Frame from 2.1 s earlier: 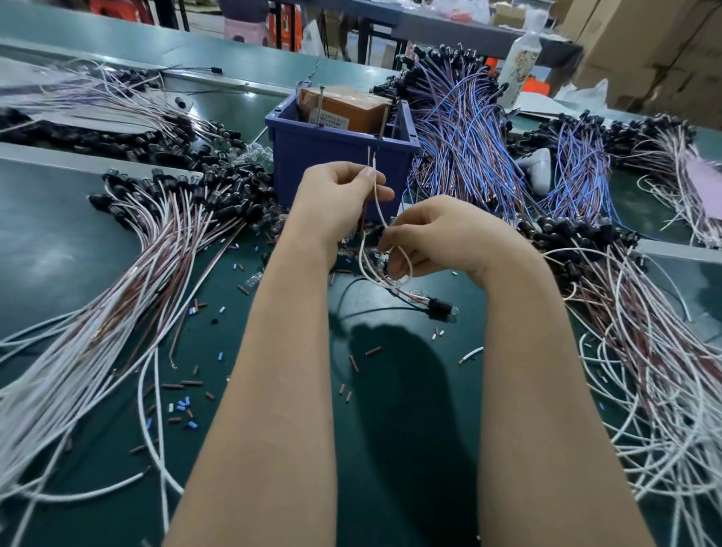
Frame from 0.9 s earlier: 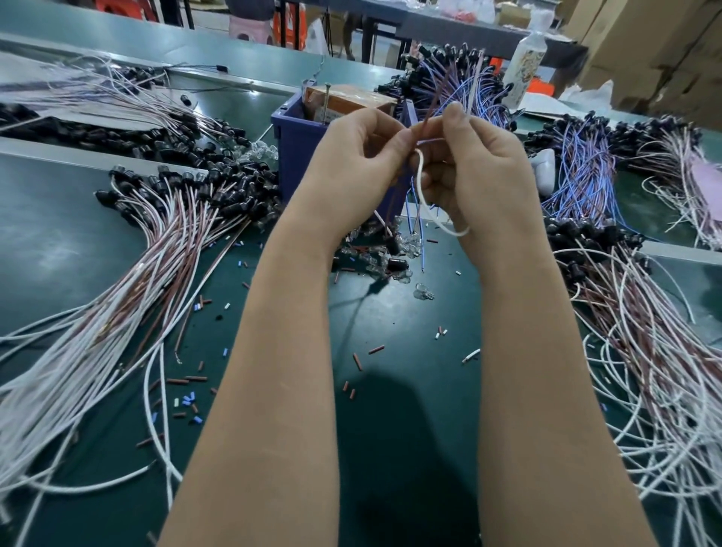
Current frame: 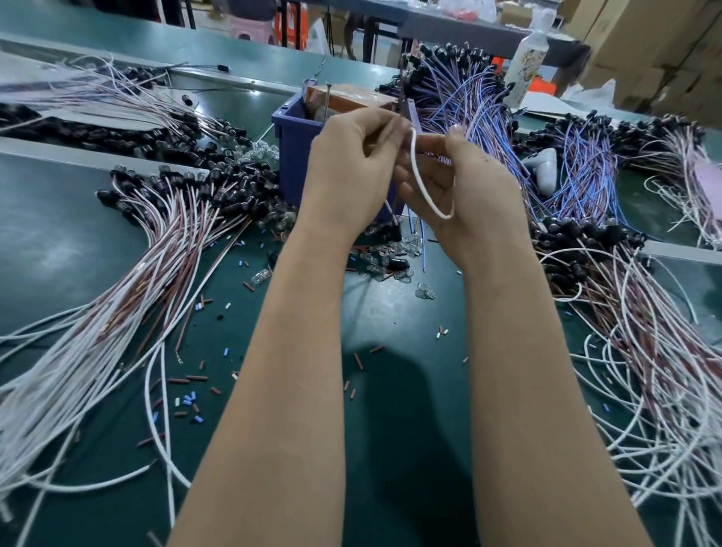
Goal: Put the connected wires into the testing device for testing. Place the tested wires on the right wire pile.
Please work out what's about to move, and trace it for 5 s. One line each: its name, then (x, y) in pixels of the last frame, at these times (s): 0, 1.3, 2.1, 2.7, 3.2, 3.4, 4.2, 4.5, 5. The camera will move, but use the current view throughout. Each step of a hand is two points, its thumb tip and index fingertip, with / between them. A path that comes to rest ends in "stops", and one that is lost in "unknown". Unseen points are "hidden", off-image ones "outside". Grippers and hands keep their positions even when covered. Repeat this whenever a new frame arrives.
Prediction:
white and brown wire pair with black bulb socket: (426, 203) (404, 253) (353, 276) (353, 277) (337, 280) (327, 305) (505, 246) (623, 247) outside
left hand: (398, 118)/(413, 129) (329, 197)/(346, 216) (322, 180)/(332, 168) (329, 166)/(338, 148) (328, 165)/(343, 157) (317, 173)/(336, 182) (477, 183)/(477, 211) (643, 182)/(656, 207) (704, 257)/(708, 261)
right hand: (444, 130)/(409, 144) (471, 182)/(462, 179) (428, 184)/(408, 163) (422, 187)/(401, 165) (420, 183)/(406, 171) (384, 210)/(368, 210) (517, 165)/(541, 121) (669, 160)/(606, 198) outside

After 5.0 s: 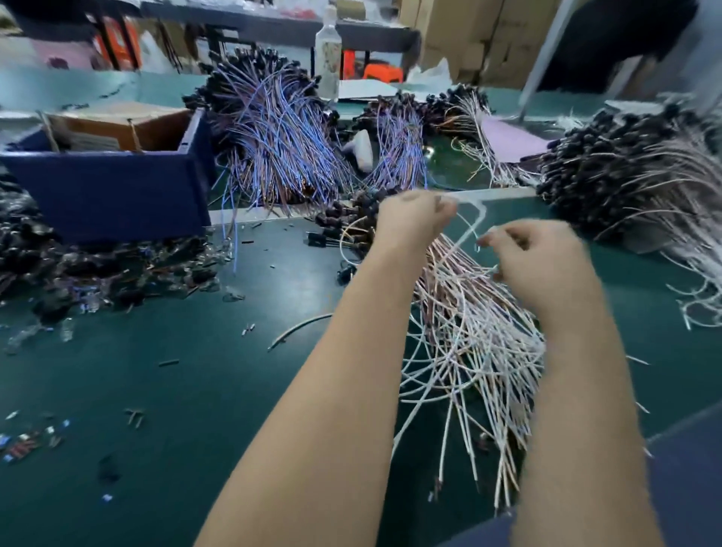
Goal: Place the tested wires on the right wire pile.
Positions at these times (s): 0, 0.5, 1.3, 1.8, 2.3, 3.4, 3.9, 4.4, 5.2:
white and brown wire pair with black bulb socket: (465, 209) (416, 233) hidden hidden hidden hidden hidden hidden hidden
white and brown wire pair with black bulb socket: hidden hidden hidden hidden outside (200, 267) (158, 251) (215, 285) (131, 287)
left hand: (437, 204)/(444, 206) (406, 240)/(406, 256) outside outside outside (83, 207)/(122, 220) (153, 209)/(149, 239) (137, 202)/(159, 231) (58, 180)/(78, 194)
right hand: (487, 229)/(472, 247) (488, 228)/(479, 209) unknown

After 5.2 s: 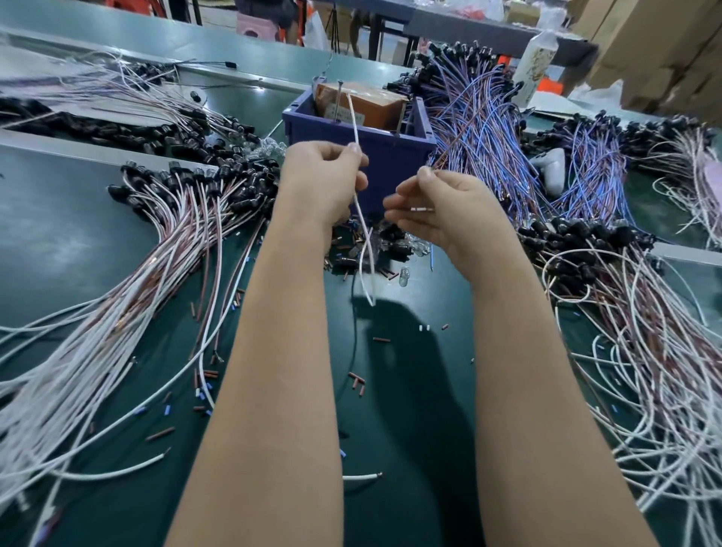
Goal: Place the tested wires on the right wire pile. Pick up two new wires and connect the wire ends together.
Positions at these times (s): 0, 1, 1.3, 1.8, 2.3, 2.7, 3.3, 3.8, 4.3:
white and brown wire pair with black bulb socket: (368, 254) (376, 256) (377, 257) (392, 241) (387, 248) (388, 257) (392, 315) (463, 246) outside
left hand: (352, 144)/(367, 161) (346, 152)/(358, 149) (348, 153)/(362, 155) (341, 146)/(353, 153) (351, 150)/(356, 149) (362, 171)/(372, 178) (362, 227)/(368, 246) (439, 189)/(457, 197) (696, 207)/(712, 211)
right hand: (419, 171)/(398, 193) (410, 188)/(407, 157) (408, 189)/(397, 167) (412, 187)/(400, 165) (410, 188)/(402, 163) (404, 224)/(385, 232) (363, 257)/(379, 262) (445, 163)/(453, 165) outside

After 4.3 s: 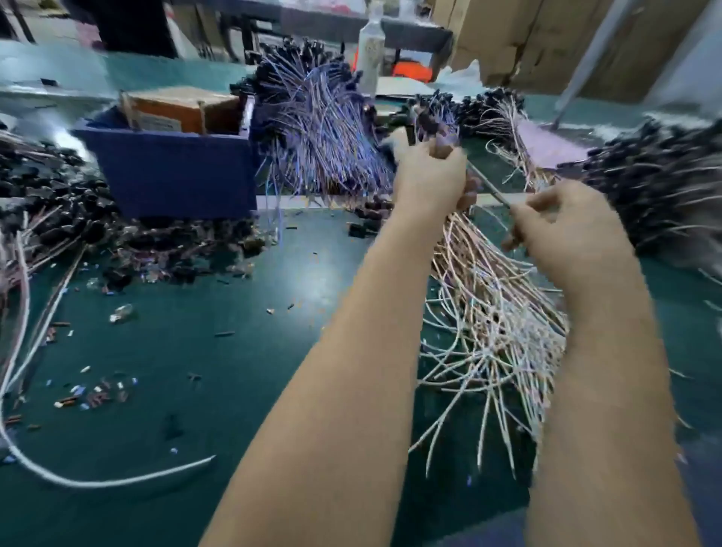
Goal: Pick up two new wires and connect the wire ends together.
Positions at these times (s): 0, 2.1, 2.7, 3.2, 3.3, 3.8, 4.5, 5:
white and brown wire pair with black bulb socket: hidden (65, 331) (235, 192) (250, 211) (238, 219) (219, 220) (219, 242) (174, 220)
left hand: (453, 164)/(461, 165) (94, 101)/(97, 90) (200, 163)/(218, 174) (168, 148)/(195, 191) (149, 146)/(188, 178) (184, 176)/(202, 198) (185, 190)/(202, 212) (97, 114)/(134, 136)
right hand: (512, 202)/(512, 209) (139, 202)/(114, 189) (232, 172)/(234, 193) (227, 177)/(212, 197) (218, 199)/(210, 222) (237, 184)/(221, 203) (218, 185)/(205, 202) (166, 163)/(145, 179)

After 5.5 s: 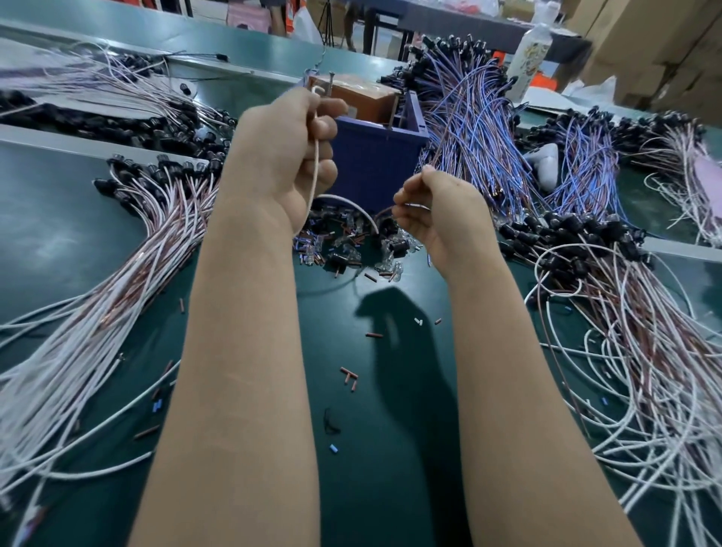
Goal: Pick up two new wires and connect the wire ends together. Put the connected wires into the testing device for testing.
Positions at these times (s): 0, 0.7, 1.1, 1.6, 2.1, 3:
white and brown wire pair with black bulb socket: (350, 204) (357, 238) (363, 242) (364, 243) (367, 244) (389, 228)
left hand: (318, 107)/(341, 112) (334, 152)/(351, 164) (333, 156)/(350, 158) (326, 155)/(340, 156) (331, 159)/(343, 157) (383, 114)/(383, 108)
right hand: (422, 170)/(406, 187) (402, 185)/(401, 157) (404, 184)/(396, 157) (401, 185)/(391, 158) (401, 184)/(390, 155) (394, 194)/(399, 202)

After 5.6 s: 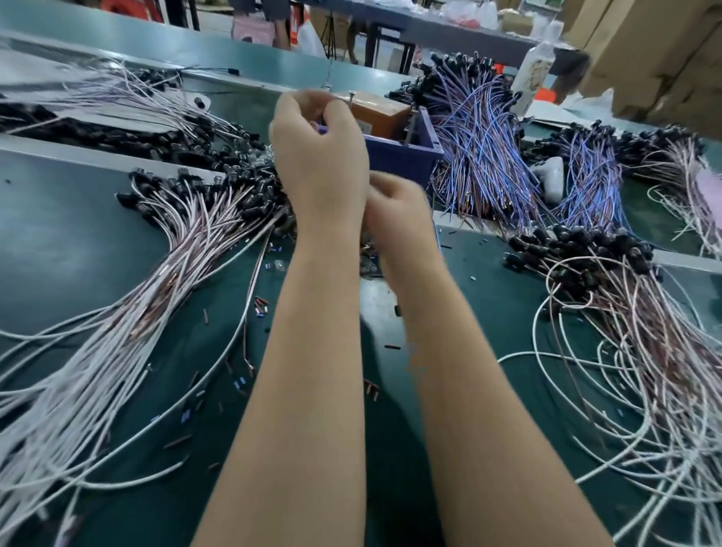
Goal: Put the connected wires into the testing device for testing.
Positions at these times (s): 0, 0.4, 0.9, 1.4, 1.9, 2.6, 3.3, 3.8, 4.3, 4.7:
white and brown wire pair with black bulb socket: (265, 231) (352, 232) (401, 230) (397, 240) (422, 264) (435, 246) (426, 293) (425, 299) (404, 312) (390, 305)
left hand: (328, 101)/(333, 91) (389, 167)/(388, 210) (423, 196)/(423, 225) (389, 219)/(365, 252) (344, 133)/(371, 171) (437, 182)/(436, 221) (413, 196)/(428, 217) (413, 206)/(428, 230) (424, 234)/(423, 262) (408, 218)/(412, 248)
right hand: (341, 191)/(327, 189) (458, 176)/(427, 146) (453, 170)/(447, 172) (470, 181)/(464, 182) (489, 185)/(487, 186) (458, 155)/(453, 163) (430, 167)/(427, 172) (419, 179)/(419, 187) (461, 173)/(458, 186) (432, 205)/(421, 203)

